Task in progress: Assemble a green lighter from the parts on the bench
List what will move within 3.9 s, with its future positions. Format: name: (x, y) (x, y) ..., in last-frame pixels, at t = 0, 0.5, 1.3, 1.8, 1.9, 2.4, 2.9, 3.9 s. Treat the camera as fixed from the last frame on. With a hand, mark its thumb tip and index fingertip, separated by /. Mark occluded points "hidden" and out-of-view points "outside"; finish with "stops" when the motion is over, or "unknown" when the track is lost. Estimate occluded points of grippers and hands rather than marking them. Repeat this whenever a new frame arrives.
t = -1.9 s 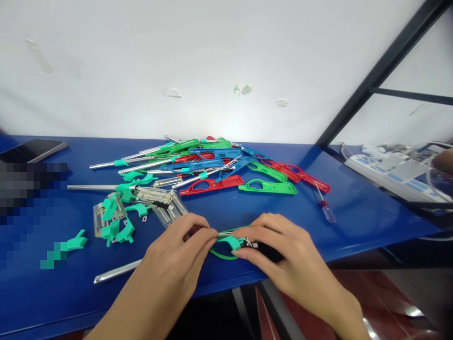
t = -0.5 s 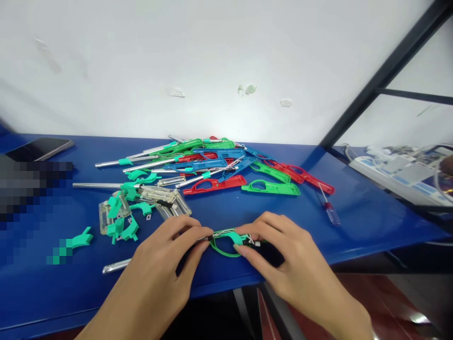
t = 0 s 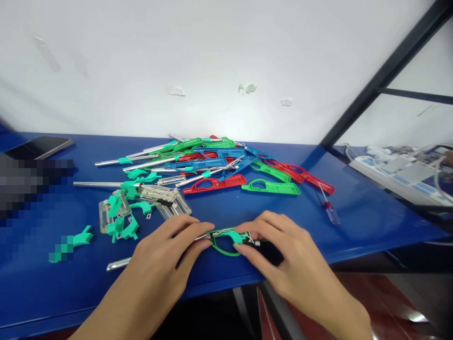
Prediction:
left hand: (203, 232)/(214, 228) (200, 232)/(215, 230) (202, 234)/(213, 232) (204, 235)/(216, 238) (205, 236)/(216, 238) (208, 231)/(214, 240) (209, 232)/(216, 239) (190, 247)/(220, 246)

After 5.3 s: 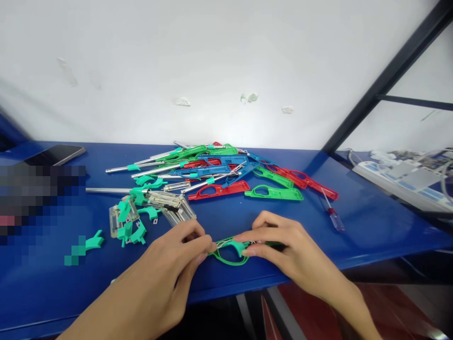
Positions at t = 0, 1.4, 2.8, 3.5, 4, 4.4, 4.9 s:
silver lighter nozzle tube with wires: (113, 281) (133, 271) (144, 264) (143, 266) stops
left hand: (200, 248)/(218, 257) (196, 252)/(214, 257) (202, 255)/(220, 257) (194, 260)/(229, 254) (202, 245)/(235, 248) (207, 243)/(238, 247) (212, 240)/(235, 246)
right hand: (243, 248)/(228, 238) (242, 250)/(227, 239) (253, 250)/(245, 246) (251, 249)/(247, 255) (250, 249)/(246, 254) (250, 249)/(247, 254) (255, 248)/(251, 256)

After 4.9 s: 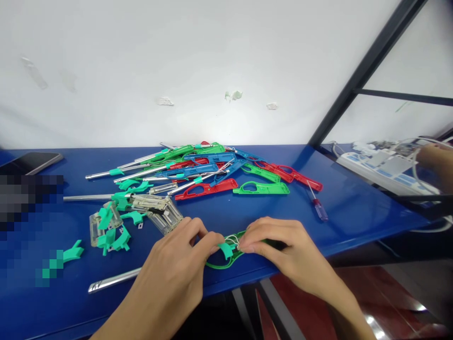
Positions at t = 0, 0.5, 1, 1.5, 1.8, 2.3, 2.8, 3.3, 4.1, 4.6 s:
left hand: (199, 241)/(223, 245) (207, 240)/(224, 245) (206, 238)/(225, 245) (203, 239)/(231, 241) (205, 240)/(232, 242) (212, 248)/(232, 246) (202, 246)/(231, 244) (221, 255)/(231, 251) stops

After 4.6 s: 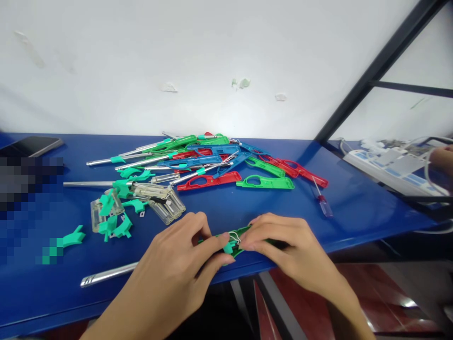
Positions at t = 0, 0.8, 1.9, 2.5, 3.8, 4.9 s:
green lighter shell half with teal trigger: (237, 243) (240, 245) (240, 253) (237, 254) (238, 253) (238, 250)
left hand: (222, 248)/(231, 246) (220, 250)/(228, 245) (220, 257)/(224, 260) (219, 259)/(224, 261) (219, 257)/(225, 261) (211, 253)/(220, 264)
right hand: (244, 242)/(239, 251) (245, 235)/(235, 226) (239, 247)/(232, 245) (241, 241)/(232, 244) (236, 234)/(225, 237) (241, 250)/(245, 256)

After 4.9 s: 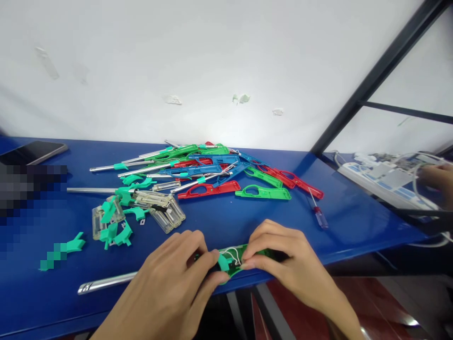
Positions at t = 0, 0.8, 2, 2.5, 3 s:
silver lighter nozzle tube with wires: (122, 279) (130, 260) (128, 262) stops
left hand: (211, 262)/(220, 274) (206, 251)/(216, 259) (201, 254)/(219, 254) (199, 255)/(218, 260) (214, 287)/(224, 259)
right hand: (240, 259)/(243, 266) (240, 259)/(244, 264) (238, 254)/(242, 261) (234, 264)/(241, 265) (236, 267)/(239, 269)

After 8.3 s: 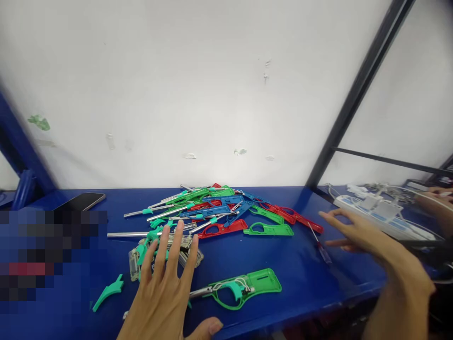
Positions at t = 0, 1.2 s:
left hand: (216, 305)/(205, 242) (206, 299)/(212, 265)
right hand: (322, 208)/(324, 218) (265, 229)/(267, 223)

